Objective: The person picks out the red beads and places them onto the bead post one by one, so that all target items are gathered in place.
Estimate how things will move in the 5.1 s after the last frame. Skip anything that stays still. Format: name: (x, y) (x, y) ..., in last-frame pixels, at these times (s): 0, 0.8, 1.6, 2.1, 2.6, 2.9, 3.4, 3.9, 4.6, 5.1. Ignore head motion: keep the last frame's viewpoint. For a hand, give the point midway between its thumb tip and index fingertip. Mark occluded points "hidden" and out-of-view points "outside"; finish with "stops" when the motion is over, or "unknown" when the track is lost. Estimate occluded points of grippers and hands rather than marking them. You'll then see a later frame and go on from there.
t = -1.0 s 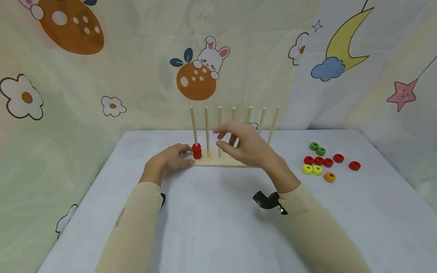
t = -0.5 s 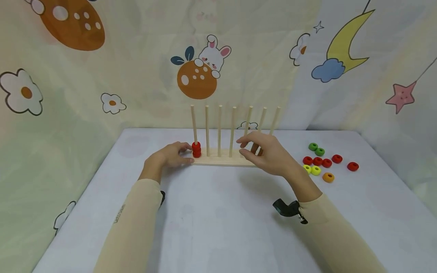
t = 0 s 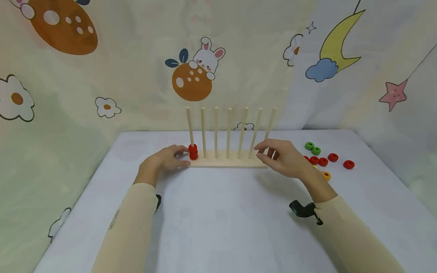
red bead: (303, 160) (303, 160) (303, 160) (303, 160) (303, 160) (303, 160) (302, 160) (298, 154) (292, 147) (283, 143)
right hand: (259, 155) (281, 154) (297, 152) (301, 156) (303, 157) (302, 158) (299, 160) (297, 150) (288, 149) (282, 145)

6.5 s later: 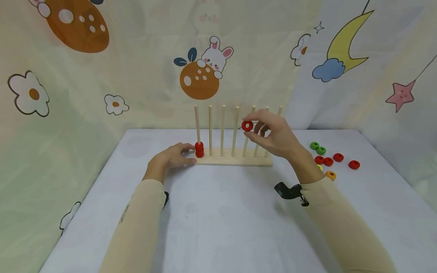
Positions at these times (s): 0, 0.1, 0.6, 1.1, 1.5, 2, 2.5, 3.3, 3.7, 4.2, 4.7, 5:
red bead: (247, 126) (245, 125) (229, 116) (210, 110) (204, 106) (196, 105) (199, 141) stops
right hand: (246, 129) (244, 128) (229, 118) (211, 112) (204, 107) (196, 106) (199, 107) (221, 132) (241, 143) (266, 148) (290, 150) (298, 149)

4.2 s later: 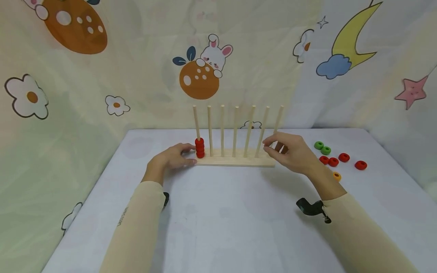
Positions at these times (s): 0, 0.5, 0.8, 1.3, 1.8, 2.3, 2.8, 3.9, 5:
red bead: (324, 160) (324, 160) (324, 160) (324, 160) (324, 160) (324, 160) (321, 160) (319, 147) (296, 143)
right hand: (267, 149) (292, 150) (300, 150) (315, 151) (321, 153) (326, 158) (323, 161) (319, 146) (297, 146)

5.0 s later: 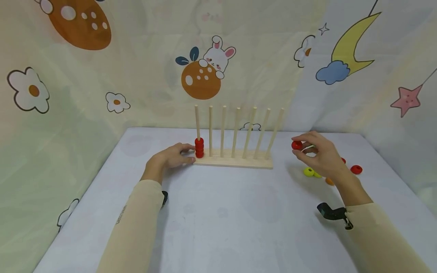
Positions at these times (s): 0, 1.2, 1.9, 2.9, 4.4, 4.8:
red bead: (297, 145) (276, 141) (261, 138) (235, 128) (199, 105) (197, 112)
right hand: (296, 148) (273, 143) (258, 142) (233, 131) (197, 105) (195, 105)

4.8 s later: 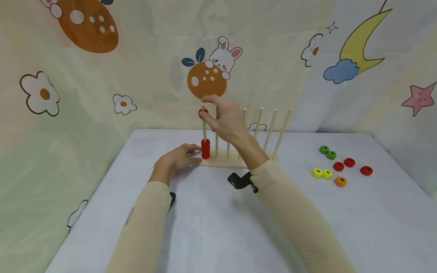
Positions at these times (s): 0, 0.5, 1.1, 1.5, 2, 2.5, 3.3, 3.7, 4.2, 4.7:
red bead: (203, 113) (205, 137) stops
right hand: (202, 106) (210, 112) (225, 133) (232, 140) (244, 150) (261, 156) (282, 156) (297, 158) (308, 157) (316, 159)

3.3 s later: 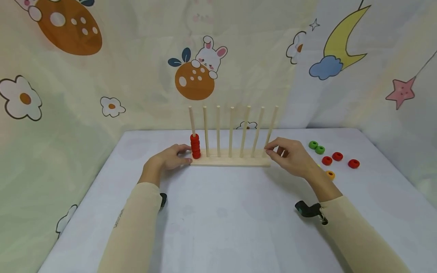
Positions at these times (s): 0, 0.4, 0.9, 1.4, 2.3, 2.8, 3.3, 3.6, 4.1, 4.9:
red bead: (327, 161) (327, 161) (327, 161) (327, 161) (327, 161) (327, 161) (327, 161) (325, 161) (326, 158) (310, 151)
right hand: (270, 153) (284, 154) (295, 153) (303, 155) (320, 157) (325, 160) (327, 160) (326, 162) (326, 159) (310, 154)

